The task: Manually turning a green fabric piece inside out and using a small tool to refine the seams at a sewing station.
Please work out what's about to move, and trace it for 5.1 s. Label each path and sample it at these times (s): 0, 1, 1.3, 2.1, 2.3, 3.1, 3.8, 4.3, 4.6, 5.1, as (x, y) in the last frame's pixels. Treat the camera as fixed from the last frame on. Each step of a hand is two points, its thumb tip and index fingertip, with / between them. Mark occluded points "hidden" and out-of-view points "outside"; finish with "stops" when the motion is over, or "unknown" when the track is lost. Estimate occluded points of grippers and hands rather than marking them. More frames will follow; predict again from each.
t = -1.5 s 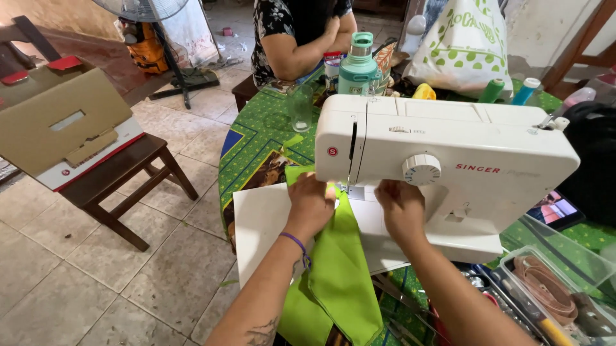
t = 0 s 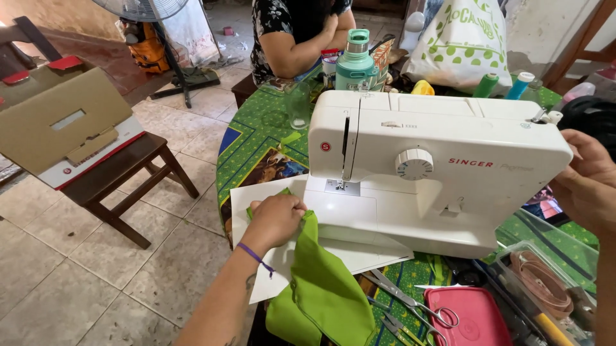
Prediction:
green fabric piece: (316, 284) (309, 294) (307, 300) (312, 300) (305, 310) outside outside outside outside outside
left hand: (292, 208)/(305, 216) (286, 274)/(288, 279) (293, 298)/(294, 300) (293, 291)/(287, 310) (291, 299)/(296, 295) outside (303, 333)/(311, 328) (315, 341)/(304, 339) outside outside/(284, 341)

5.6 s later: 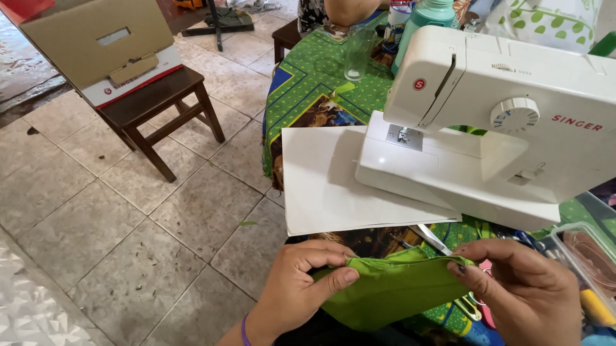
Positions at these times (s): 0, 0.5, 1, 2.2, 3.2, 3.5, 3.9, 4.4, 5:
green fabric piece: (393, 288) (402, 295) (401, 298) (400, 319) (385, 321) (385, 319) (396, 317) (398, 310) (406, 301)
left hand: (356, 269)/(357, 266) (369, 270)/(366, 271) (371, 278)/(362, 280) (391, 306)/(387, 306) (377, 296)/(379, 303) (374, 294)/(376, 303) (372, 291)/(378, 291) (395, 313)/(394, 302) (409, 330)/(395, 330)
right hand: (460, 270)/(460, 253) (478, 276)/(479, 261) (454, 271)/(455, 254) (496, 257)/(500, 251) (427, 297)/(408, 294) (431, 299)/(422, 307) (459, 290)/(440, 295) (408, 320)/(416, 313) (436, 338)/(431, 331)

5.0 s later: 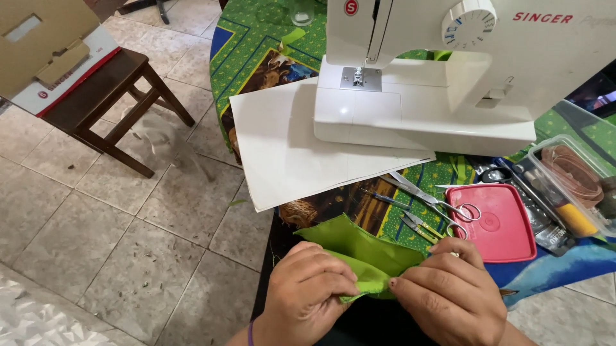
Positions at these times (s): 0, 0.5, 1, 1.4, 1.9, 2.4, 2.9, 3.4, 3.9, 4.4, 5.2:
small yellow-handled thread snips: (422, 227) (422, 227) (420, 227) (428, 242) (451, 284) (431, 286) (419, 272) (413, 270) (407, 270) (407, 277) (394, 274)
left hand: (366, 291)/(355, 292) (369, 280)/(366, 280) (366, 272)/(367, 275) (368, 271)/(371, 277) (386, 289)/(385, 282) (385, 290)/(385, 284) (376, 278)/(386, 283) (380, 274)/(392, 280) (382, 276)/(391, 272) (386, 277)/(393, 271) (381, 270)/(376, 281)
right hand: (398, 291)/(394, 284) (418, 254)/(409, 255) (431, 237)/(428, 224) (430, 242)/(423, 232) (452, 306)/(419, 273) (416, 308)/(413, 290) (410, 298)/(407, 284) (412, 287)/(409, 320) (406, 287)/(422, 320) (411, 286)/(405, 308) (398, 287)/(408, 310)

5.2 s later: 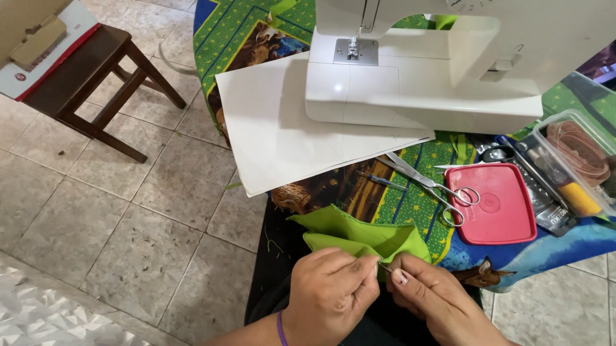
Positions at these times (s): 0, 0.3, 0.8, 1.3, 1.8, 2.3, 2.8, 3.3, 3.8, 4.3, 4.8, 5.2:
left hand: (376, 259)/(371, 270) (373, 260)/(376, 261) (379, 260)/(380, 258) (381, 263)/(379, 262) (378, 259)/(371, 265) (376, 258)/(374, 256) (376, 259)/(377, 257) stops

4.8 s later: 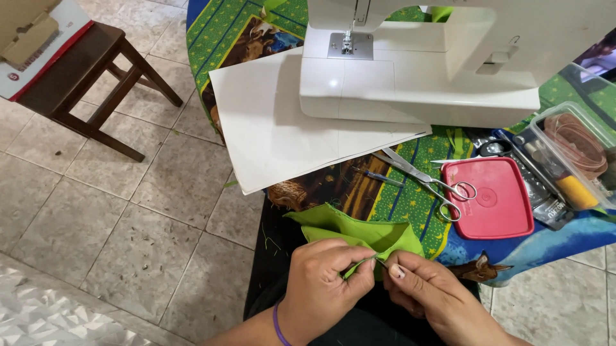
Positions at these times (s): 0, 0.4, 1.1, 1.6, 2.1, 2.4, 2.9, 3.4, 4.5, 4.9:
small yellow-handled thread snips: (384, 263) (384, 263) (384, 262) (386, 260) (385, 263) (385, 263) (386, 263) (384, 263) (384, 264) (426, 274)
right hand: (389, 267)/(396, 292) (391, 267)/(396, 291) (391, 263)/(398, 291) (394, 262)/(401, 290) (391, 264)/(398, 294) (391, 264)/(398, 294) (393, 265)/(397, 295) (390, 263)/(398, 295) (390, 266)/(400, 294) (403, 278)/(405, 268)

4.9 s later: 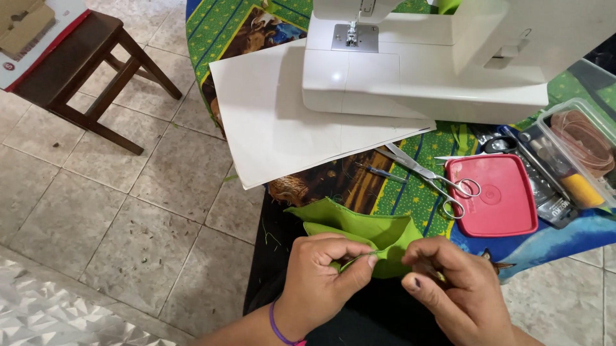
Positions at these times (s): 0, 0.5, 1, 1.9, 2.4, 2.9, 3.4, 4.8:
small yellow-handled thread snips: (431, 272) (411, 272) (393, 292) (392, 295) (423, 260) (417, 264) (417, 282) (408, 286)
left hand: (377, 256)/(376, 257) (376, 272)/(382, 266) (375, 268)/(377, 267) (374, 269)/(377, 270) (381, 272)/(379, 276) (385, 268)/(380, 276) (390, 276)/(365, 288) (381, 275)/(382, 267)
right hand: (407, 276)/(409, 265) (400, 265)/(393, 263) (391, 268)/(386, 257) (394, 271)/(387, 258) (402, 258)/(390, 259) (394, 284)/(396, 285) (396, 285)/(394, 282) (393, 282)/(393, 275)

